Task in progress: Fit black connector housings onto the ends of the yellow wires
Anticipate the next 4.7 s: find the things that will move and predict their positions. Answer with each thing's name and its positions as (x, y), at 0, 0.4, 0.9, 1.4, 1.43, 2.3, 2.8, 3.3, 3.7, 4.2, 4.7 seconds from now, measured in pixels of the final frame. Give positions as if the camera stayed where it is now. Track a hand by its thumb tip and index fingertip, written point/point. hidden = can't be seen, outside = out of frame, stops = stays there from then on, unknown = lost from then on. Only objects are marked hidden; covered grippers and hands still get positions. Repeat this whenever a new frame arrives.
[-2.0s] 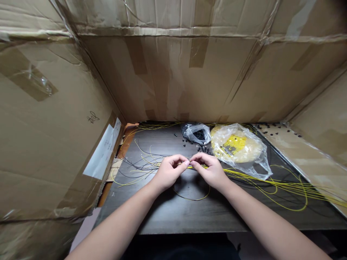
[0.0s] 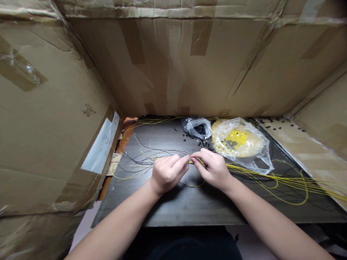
thin yellow wire: (198, 186) (199, 186) (200, 187) (201, 192) (201, 192) (201, 191) stops
left hand: (185, 163)/(189, 157) (186, 161)/(189, 157) (187, 161)/(189, 158) (186, 160)/(187, 161) (186, 160)/(187, 161) (187, 158)/(189, 160) (187, 162)/(189, 162) stops
right hand: (194, 161)/(190, 159) (195, 160)/(193, 161) (194, 159)/(193, 158) (191, 161)/(191, 159) (191, 160)/(191, 159) (193, 160)/(192, 157) (200, 156)/(198, 155) (197, 162)/(192, 159) (195, 165)/(192, 161) (195, 163)/(194, 166) (193, 163)/(190, 159)

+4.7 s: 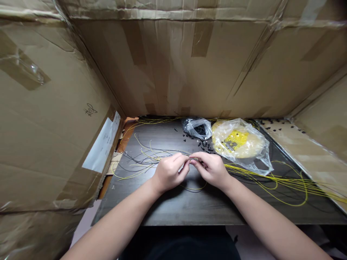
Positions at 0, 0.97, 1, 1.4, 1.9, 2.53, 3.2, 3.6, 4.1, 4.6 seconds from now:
right hand: (193, 163)/(190, 159) (198, 161)/(196, 160) (197, 163)/(195, 158) (194, 163)/(194, 166) (203, 154)/(201, 162) (194, 163)/(192, 162) (195, 163)/(193, 162) (196, 164)/(195, 164) (196, 163)/(195, 163) (195, 162)/(194, 159)

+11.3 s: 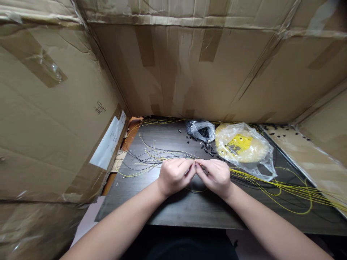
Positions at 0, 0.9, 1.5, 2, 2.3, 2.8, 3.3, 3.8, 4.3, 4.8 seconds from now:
thin yellow wire: (201, 191) (202, 191) (201, 191) (201, 190) (201, 188) (201, 187) (201, 187) (201, 188) (206, 194) (208, 195)
small black connector housing: hidden hidden (195, 159) (196, 162) (200, 164) (200, 164) (199, 165) hidden hidden hidden
left hand: (193, 166)/(193, 167) (191, 165)/(193, 163) (190, 164)/(192, 161) (192, 167)/(195, 164) (194, 170)/(197, 165) (194, 170)/(198, 166) (194, 170)/(197, 165) (194, 172)/(198, 166) (198, 165)/(200, 166) (202, 168)/(198, 158)
right hand: (198, 167)/(195, 163) (207, 161)/(202, 154) (201, 166)/(193, 160) (201, 167)/(195, 163) (204, 168)/(200, 163) (203, 169)/(201, 166) (200, 170)/(198, 168) (200, 170)/(197, 167) (211, 162)/(203, 159) (205, 166)/(202, 160)

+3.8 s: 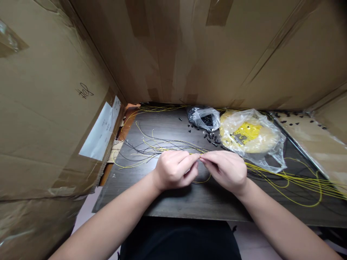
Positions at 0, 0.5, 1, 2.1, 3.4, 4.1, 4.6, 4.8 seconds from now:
thin yellow wire: (203, 182) (209, 190) (211, 191) (209, 190) stops
left hand: (195, 164)/(200, 158) (200, 158)/(202, 158) (205, 161)/(200, 149) (204, 156)/(201, 156) (199, 151)/(199, 153) (196, 151)/(197, 145) (197, 157)/(201, 152) (199, 154)/(198, 148)
right hand: (202, 162)/(199, 159) (215, 154)/(206, 150) (208, 158)/(205, 151) (202, 159)/(200, 161) (201, 155)/(200, 155) stops

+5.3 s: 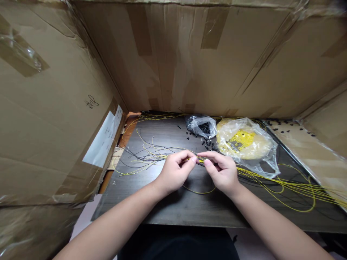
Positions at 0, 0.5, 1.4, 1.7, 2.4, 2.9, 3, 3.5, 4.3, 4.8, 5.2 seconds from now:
thin yellow wire: (207, 192) (207, 191) (207, 191) (207, 190) (206, 192) (209, 195) (209, 195) (204, 190) (202, 188) (206, 192) (206, 193)
left hand: (197, 159)/(198, 165) (196, 161)/(195, 167) (197, 165)/(200, 165) (196, 166)/(200, 165) (199, 168)/(201, 164) (200, 159)/(201, 159) (199, 159)/(199, 160) (192, 159)/(195, 158) (191, 161)/(194, 157) (193, 157)/(194, 158) (194, 158)/(195, 160)

